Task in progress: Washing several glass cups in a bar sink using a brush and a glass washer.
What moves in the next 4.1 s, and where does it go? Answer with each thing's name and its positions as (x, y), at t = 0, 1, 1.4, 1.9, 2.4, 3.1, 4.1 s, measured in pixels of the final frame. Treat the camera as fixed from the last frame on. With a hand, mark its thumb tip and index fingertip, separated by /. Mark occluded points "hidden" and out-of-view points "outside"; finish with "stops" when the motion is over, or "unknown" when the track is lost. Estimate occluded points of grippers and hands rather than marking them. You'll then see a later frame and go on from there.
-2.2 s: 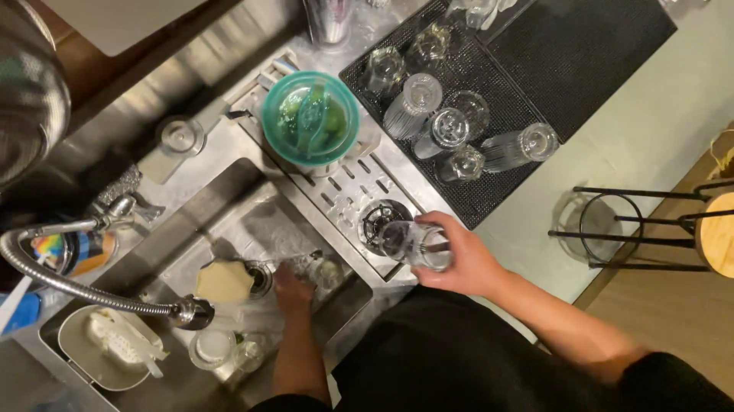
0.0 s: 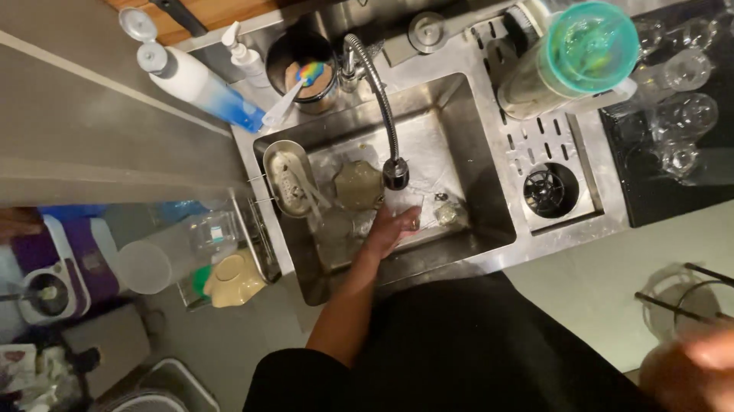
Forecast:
small faceted glass: (401, 207) (394, 199) (396, 209) (413, 215) (600, 222) outside (732, 209)
small faceted glass: (445, 212) (445, 212) (445, 212) (445, 212) (445, 212) (453, 220) (394, 209)
left hand: (416, 211)/(412, 199) (392, 221)/(385, 197) (403, 228)/(394, 200) (406, 237)/(390, 195) (433, 231)/(447, 200) (465, 234)/(451, 204) (391, 218)/(376, 203)

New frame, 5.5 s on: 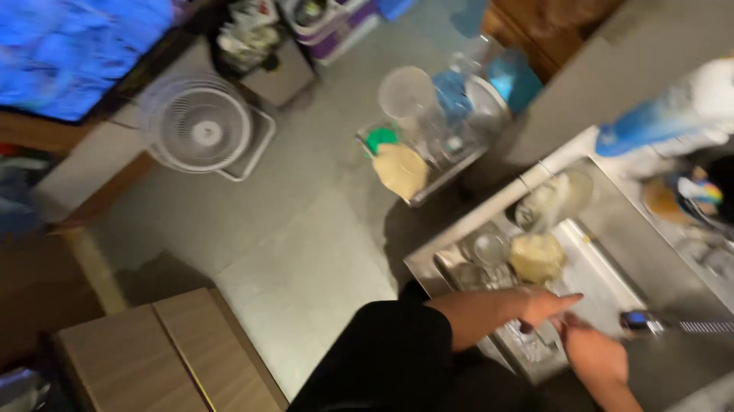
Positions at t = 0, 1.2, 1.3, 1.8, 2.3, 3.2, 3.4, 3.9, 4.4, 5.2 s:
small faceted glass: (539, 333) outside outside outside outside stops
clear faceted glass: (469, 276) hidden hidden (523, 277) (592, 329) (588, 324) (582, 327) (597, 341) (621, 350) outside
round ribbed glass cup: (486, 247) (486, 247) (486, 247) (486, 247) (486, 247) (486, 247) (486, 247) (486, 247) (486, 247) (516, 256)
left hand: (530, 328)/(581, 297) (504, 293)/(502, 266) (498, 284)/(491, 261) (523, 299)/(516, 258) (570, 327)/(577, 298) (551, 342)/(574, 315) (553, 331)/(587, 309) (557, 346)/(598, 318) (519, 303)/(545, 261) (498, 254)/(498, 243)
right hand: (564, 328)/(575, 324) outside outside outside outside (568, 312)/(550, 323) (577, 320)/(563, 319) (579, 342)/(574, 342) (619, 345)/(602, 336) outside

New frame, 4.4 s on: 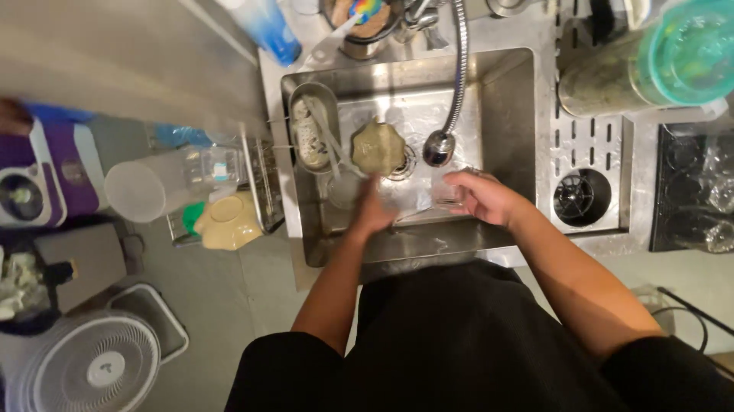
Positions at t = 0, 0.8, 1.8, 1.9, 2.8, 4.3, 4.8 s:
clear faceted glass: (442, 195) outside hidden hidden hidden hidden hidden
round ribbed glass cup: (345, 191) (363, 187) (431, 180) (441, 174) (430, 196) (382, 184) (376, 200)
worn brown sponge: (353, 11) (353, 11) (353, 11) (353, 11) (353, 11) outside (402, 175)
left hand: (400, 212)/(375, 169) (356, 198)/(350, 189) (416, 193)/(395, 171) (423, 187)/(403, 164) (445, 203)/(443, 187) (410, 199)/(380, 167) (402, 211)/(370, 164)
right hand: (450, 178)/(445, 178) outside unknown

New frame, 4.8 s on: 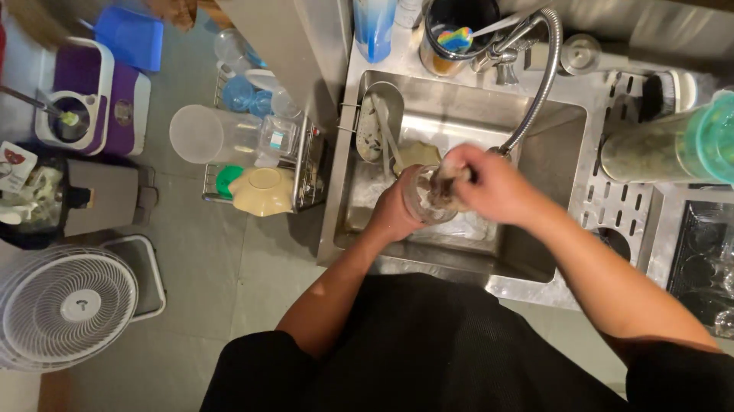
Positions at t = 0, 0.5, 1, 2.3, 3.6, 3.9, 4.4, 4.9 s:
round ribbed glass cup: (429, 193) (430, 191) (435, 190) (439, 190) (429, 182) (432, 188) (425, 194) (427, 175)
worn brown sponge: (450, 183) (446, 199) (447, 185) (447, 192) (437, 185) (440, 190) (427, 180) (442, 196)
left hand: (437, 217)/(420, 166) (430, 202)/(426, 154) (444, 219)/(436, 158) (439, 199)/(437, 152) (432, 199)/(432, 147) (430, 192)/(432, 149) (426, 220)/(427, 176) (412, 166)/(422, 142)
right hand: (460, 184)/(454, 168) (442, 202)/(434, 196) (443, 193)/(442, 181) (447, 196)/(441, 182) (442, 190)/(438, 182) (442, 194)/(427, 182) (430, 193)/(433, 166) (439, 177)/(434, 188)

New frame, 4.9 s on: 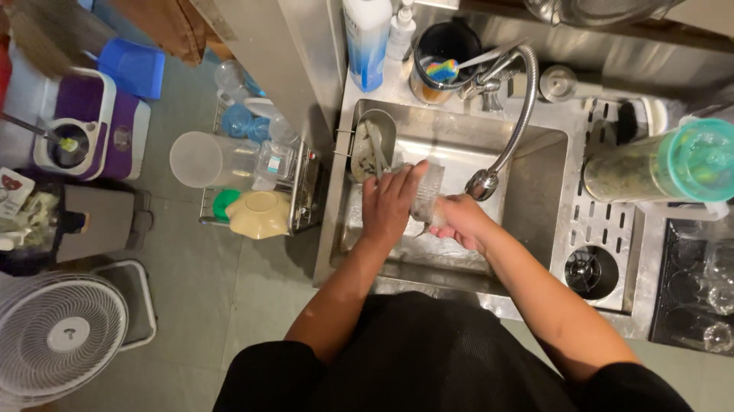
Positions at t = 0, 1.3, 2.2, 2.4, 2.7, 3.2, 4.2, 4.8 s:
round ribbed glass cup: (423, 192) (462, 213) (450, 217) (468, 216) (456, 232) (460, 211) (452, 243) (466, 229)
worn brown sponge: (437, 215) (453, 62) stops
left hand: (408, 184)/(418, 162) (475, 237)/(461, 206) (461, 240)/(450, 229) (465, 236)/(456, 212) (464, 245)/(461, 217) (467, 230)/(461, 203) (438, 257)/(445, 225) (464, 242)/(460, 199)
right hand: (435, 196)/(430, 207) (520, 243)/(511, 241) (458, 209)/(460, 212) (455, 205)/(459, 220) (458, 227)/(455, 224) (447, 217)/(447, 217) (464, 236)/(462, 219) (465, 242)/(459, 254)

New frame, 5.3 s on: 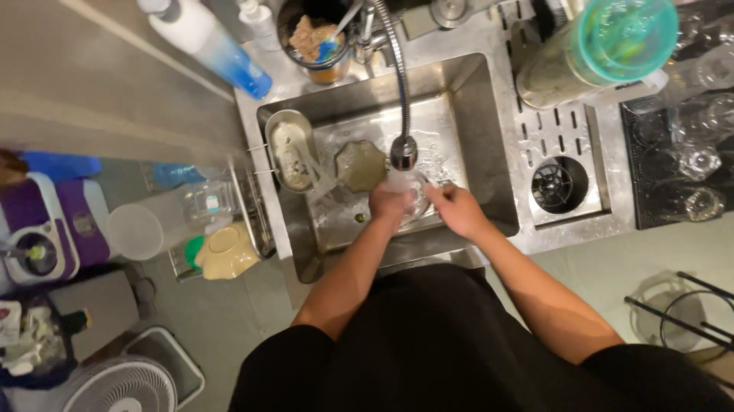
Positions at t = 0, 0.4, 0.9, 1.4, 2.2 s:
left hand: (411, 191)/(404, 180) (403, 188)/(396, 186) (394, 170)/(391, 177) (411, 180)/(411, 188) (403, 185)/(397, 193)
right hand: (429, 190)/(440, 207) (423, 184)/(428, 201) (410, 182)/(405, 199) (415, 179)/(407, 190) (421, 195)/(417, 201)

